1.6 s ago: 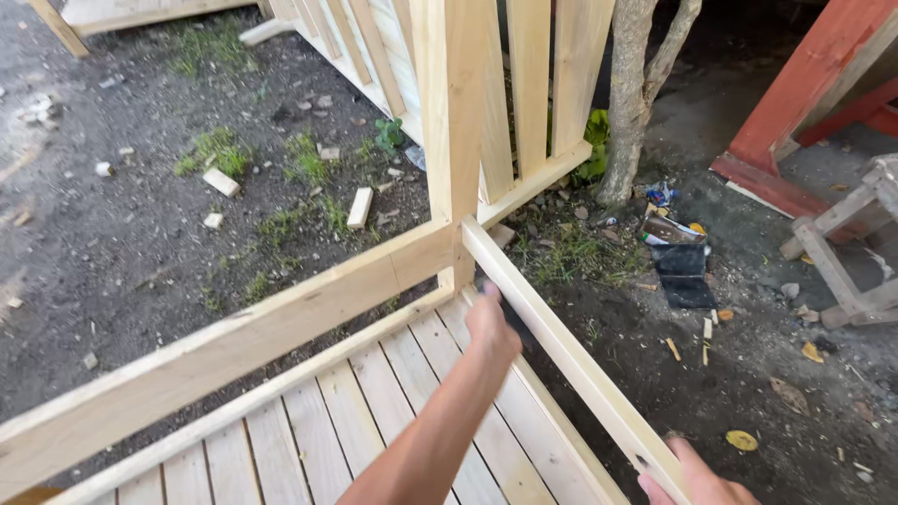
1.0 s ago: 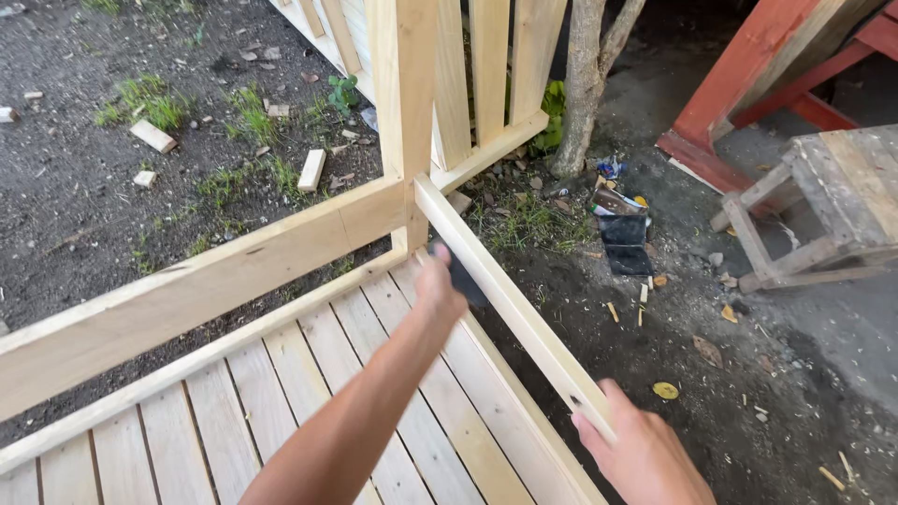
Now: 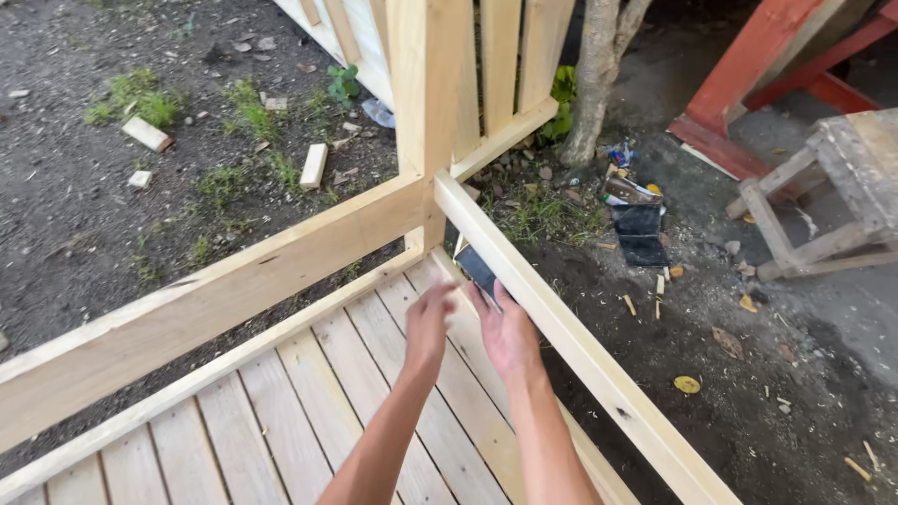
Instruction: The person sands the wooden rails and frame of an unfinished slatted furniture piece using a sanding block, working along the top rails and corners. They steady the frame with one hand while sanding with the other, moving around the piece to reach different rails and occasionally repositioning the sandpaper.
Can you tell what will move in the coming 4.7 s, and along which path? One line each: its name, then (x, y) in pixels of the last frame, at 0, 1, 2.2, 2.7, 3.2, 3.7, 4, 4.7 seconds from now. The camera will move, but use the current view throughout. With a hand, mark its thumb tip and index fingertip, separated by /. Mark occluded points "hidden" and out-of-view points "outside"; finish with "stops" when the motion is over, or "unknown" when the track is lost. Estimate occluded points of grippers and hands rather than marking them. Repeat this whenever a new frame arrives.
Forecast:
folded black sandpaper: (478, 272) (508, 311) (522, 324) (549, 362) (608, 442) (620, 453) (570, 396) (621, 454)
left hand: (439, 286)/(456, 287) (448, 395)/(443, 358) (454, 399)/(446, 360) (451, 397)/(444, 359) (451, 396)/(445, 359) (449, 428)/(441, 383) (447, 446)/(441, 399) (448, 446)/(442, 398)
right hand: (498, 280)/(495, 264) (516, 323)/(522, 304) (529, 332)/(538, 312) (559, 380)/(567, 355) (611, 457)/(612, 436) (633, 468)/(637, 441) (580, 413)/(581, 395) (633, 468)/(632, 451)

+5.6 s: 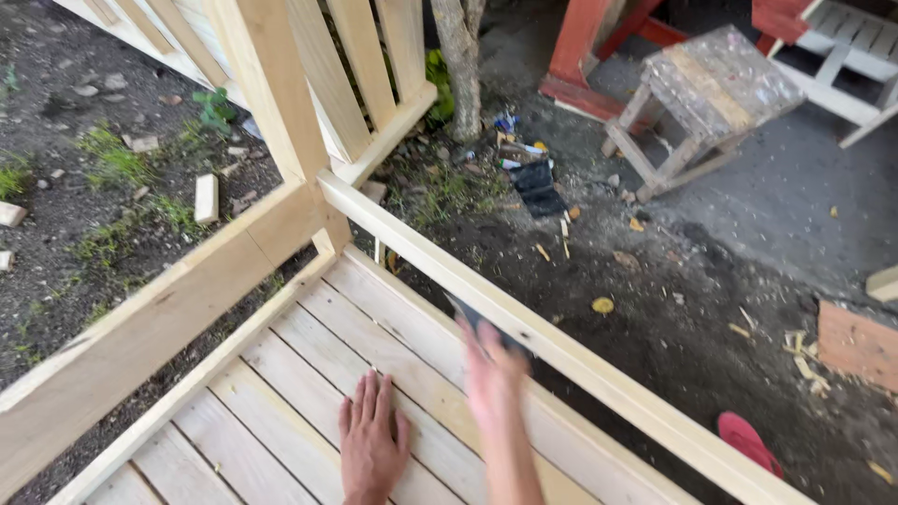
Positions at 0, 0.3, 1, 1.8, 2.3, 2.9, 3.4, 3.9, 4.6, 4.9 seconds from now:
folded black sandpaper: (485, 330) (549, 372) (625, 429) (630, 441) (647, 458) (675, 481) (681, 488) (561, 389) (578, 398) outside
left hand: (398, 413)/(383, 375) (399, 413)/(383, 375) (401, 415)/(385, 377) (606, 302)/(579, 288) (588, 310)/(552, 314) (578, 312)/(544, 320) (564, 319)/(544, 320) (566, 314)/(543, 300) (575, 304)/(550, 288) (569, 305)/(543, 297)
right hand: (488, 332)/(486, 320) (549, 379)/(548, 368) (616, 426)/(617, 402) (610, 441)/(621, 437) (636, 473)/(634, 450) (658, 477)/(666, 457) (670, 480)/(672, 461) (565, 388)/(564, 373) (584, 398)/(589, 388) (703, 504)/(721, 491)

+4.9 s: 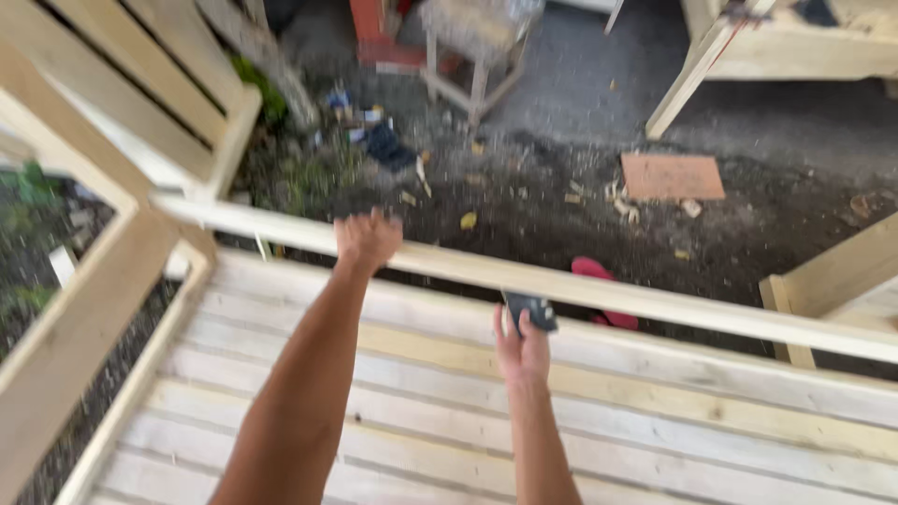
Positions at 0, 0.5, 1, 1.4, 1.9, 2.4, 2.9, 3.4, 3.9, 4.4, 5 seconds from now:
folded black sandpaper: (530, 311) (448, 292) (440, 292) (492, 297) (511, 308) (505, 295) (554, 307) (625, 323) (647, 329) (594, 316) (589, 315)
left hand: (391, 220)/(378, 223) (390, 222)/(378, 228) (385, 222)/(376, 236) (425, 235)/(421, 240) (434, 238)/(427, 245) (437, 234)/(428, 241) (437, 234)/(429, 244) (438, 236)/(431, 249) (440, 234)/(433, 244) (443, 236)/(436, 249) (446, 237)/(440, 251)
right hand: (523, 311)/(533, 298) (452, 291)/(455, 280) (444, 286)/(445, 279) (478, 290)/(481, 290) (515, 317)/(518, 307) (507, 294)/(507, 288) (556, 296)/(549, 292) (628, 310)/(627, 298) (648, 322)/(639, 303) (575, 306)/(560, 303) (587, 305)/(575, 300)

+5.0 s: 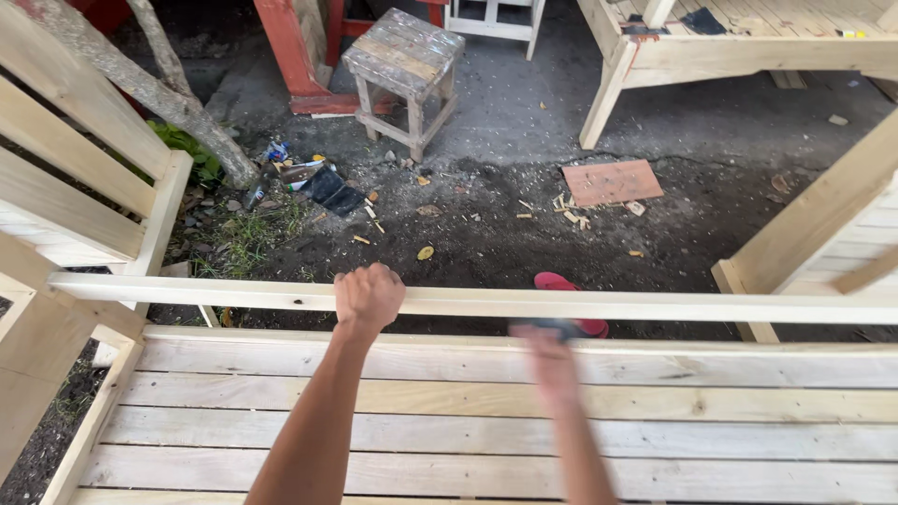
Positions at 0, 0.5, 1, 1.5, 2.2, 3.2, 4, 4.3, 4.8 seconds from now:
folded black sandpaper: (544, 330) (438, 358) (607, 367) (579, 328) (544, 330) (703, 333) (613, 339) (733, 340) (648, 333)
left hand: (388, 274)/(385, 289) (387, 272)/(383, 286) (380, 271)/(378, 285) (510, 271)/(503, 275) (522, 272)/(504, 281) (524, 273)/(507, 282) (520, 280)/(504, 292) stops
right hand: (541, 320)/(528, 317) (455, 364)/(450, 357) (617, 365)/(605, 354) (582, 330)/(572, 323) (554, 334)/(547, 326) (700, 322)/(687, 315) (620, 334)/(612, 321) (724, 319)/(712, 309) (656, 335)/(647, 323)

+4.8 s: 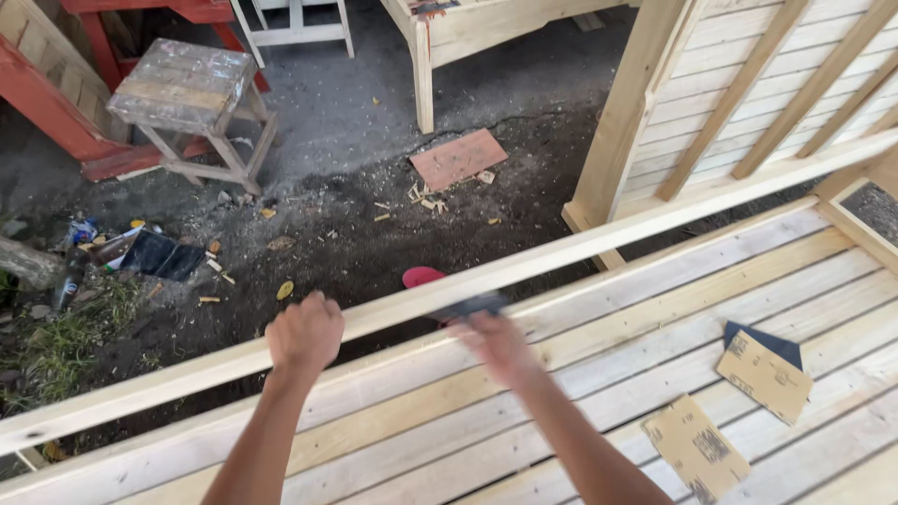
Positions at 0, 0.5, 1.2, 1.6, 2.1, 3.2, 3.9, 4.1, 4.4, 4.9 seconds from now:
folded black sandpaper: (470, 307) (451, 309) (462, 311) (572, 258) (648, 243) (446, 369) (404, 235) (397, 230) (449, 247) (442, 270)
left hand: (326, 302)/(322, 311) (321, 317)/(319, 326) (330, 321)/(317, 324) (325, 320)/(314, 324) (314, 327)/(302, 339) (299, 343)/(298, 356) (406, 250)/(399, 244) (389, 236)/(383, 236) (432, 240)/(428, 242) (433, 234)/(427, 241)
right hand: (475, 308)/(470, 297) (463, 325)/(444, 337) (472, 314)/(456, 318) (565, 269)/(570, 267) (627, 252)/(620, 249) (472, 358)/(463, 360) (425, 219)/(417, 218) (436, 221)/(435, 230) (476, 260)/(482, 256) (464, 272)/(468, 279)

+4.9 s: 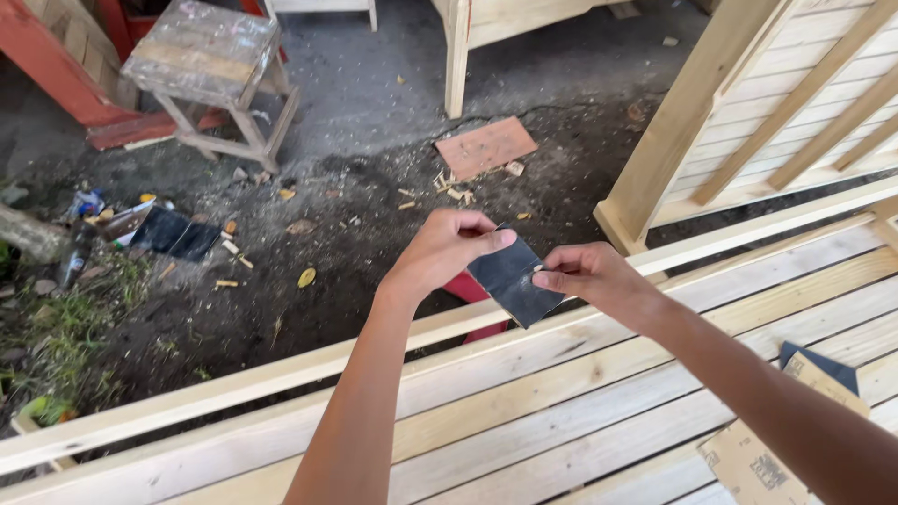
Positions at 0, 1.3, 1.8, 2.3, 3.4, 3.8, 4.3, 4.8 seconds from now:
folded black sandpaper: (514, 278) (525, 310) (547, 308) (569, 317) (609, 294) (693, 265) (711, 264) (687, 269)
left hand: (514, 240)/(500, 246) (516, 314)/(472, 309) (521, 311)/(474, 307) (594, 293)/(537, 293) (601, 288)/(545, 301) (597, 288)/(540, 303) (630, 280)/(565, 277) (628, 281)/(563, 293)
right hand: (536, 282)/(536, 288) (546, 312)/(532, 303) (578, 309)/(576, 302) (592, 312)/(582, 303) (632, 280)/(626, 269) (675, 263)/(674, 252) (708, 263)/(703, 255) (693, 260)/(684, 254)

